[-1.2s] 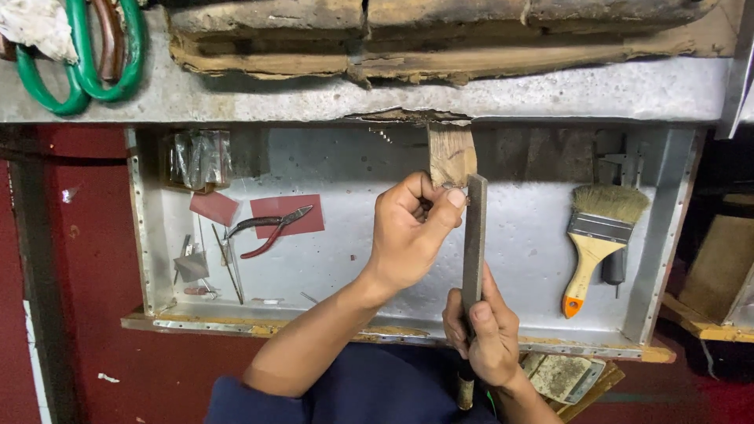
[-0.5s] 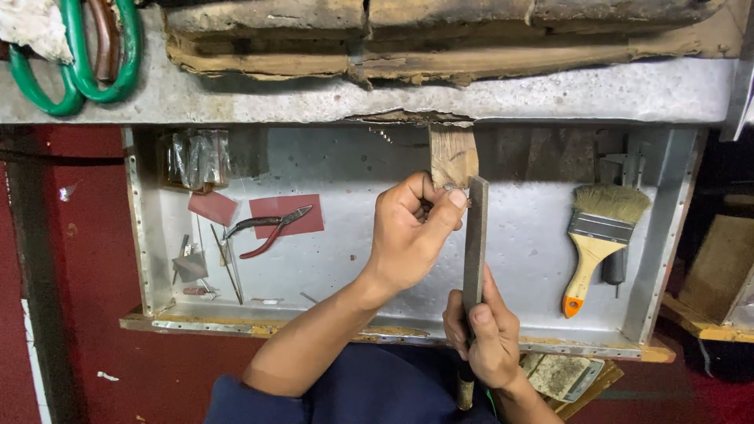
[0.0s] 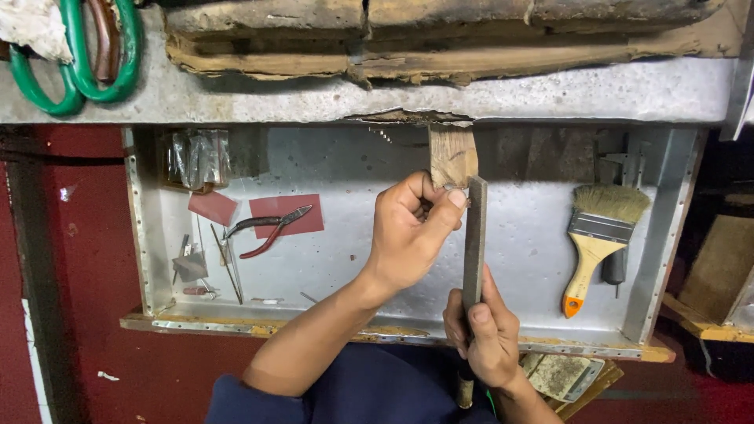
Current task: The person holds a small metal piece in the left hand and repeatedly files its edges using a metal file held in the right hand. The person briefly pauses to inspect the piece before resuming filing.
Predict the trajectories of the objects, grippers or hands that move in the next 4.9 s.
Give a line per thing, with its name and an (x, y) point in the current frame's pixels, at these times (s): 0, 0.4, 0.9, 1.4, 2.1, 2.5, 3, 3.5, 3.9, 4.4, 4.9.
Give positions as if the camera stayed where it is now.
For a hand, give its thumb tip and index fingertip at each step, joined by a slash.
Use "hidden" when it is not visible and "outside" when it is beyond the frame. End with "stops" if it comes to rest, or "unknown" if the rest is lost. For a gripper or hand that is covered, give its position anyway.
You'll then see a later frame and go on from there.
long flat metal file: (471, 292) (480, 290) (471, 263) (471, 258) (474, 252) (472, 269) (472, 280) (472, 252) (473, 258) (474, 292) (474, 243)
right hand: (478, 310)/(478, 255) (484, 310)/(487, 255) (473, 290)/(487, 241) (469, 283)/(484, 232) (470, 278)/(484, 230) (469, 286)/(482, 234) (469, 293)/(482, 243) (468, 277)/(485, 230) (471, 281)/(483, 229) (470, 299)/(484, 250) (469, 270)/(484, 220)

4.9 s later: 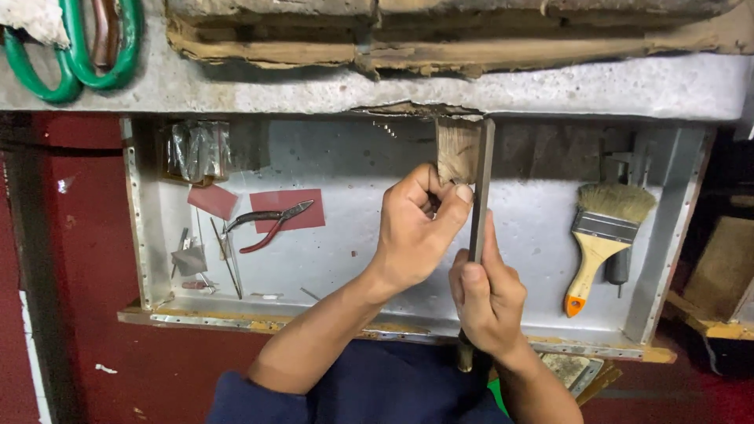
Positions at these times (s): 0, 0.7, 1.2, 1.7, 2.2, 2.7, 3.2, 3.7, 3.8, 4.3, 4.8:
long flat metal file: (477, 245) (478, 251) (530, 282) (496, 294) (476, 293) (475, 293) (476, 292) (475, 293) (475, 294) (473, 299) (474, 266)
left hand: (464, 190)/(442, 213) (465, 193)/(445, 213) (460, 197)/(463, 215) (468, 202)/(453, 217) (466, 198)/(446, 218) (465, 198)/(448, 216) (465, 199)/(447, 217) (463, 198)/(444, 217) stops
right hand: (471, 273)/(487, 222) (473, 277)/(487, 225) (529, 298)/(506, 256) (502, 309)/(491, 250) (484, 307)/(483, 250) (481, 307)/(482, 251) (480, 308)/(485, 253) (479, 310)/(488, 259) (478, 310)/(487, 260) (473, 307)/(486, 260) (474, 285)/(487, 236)

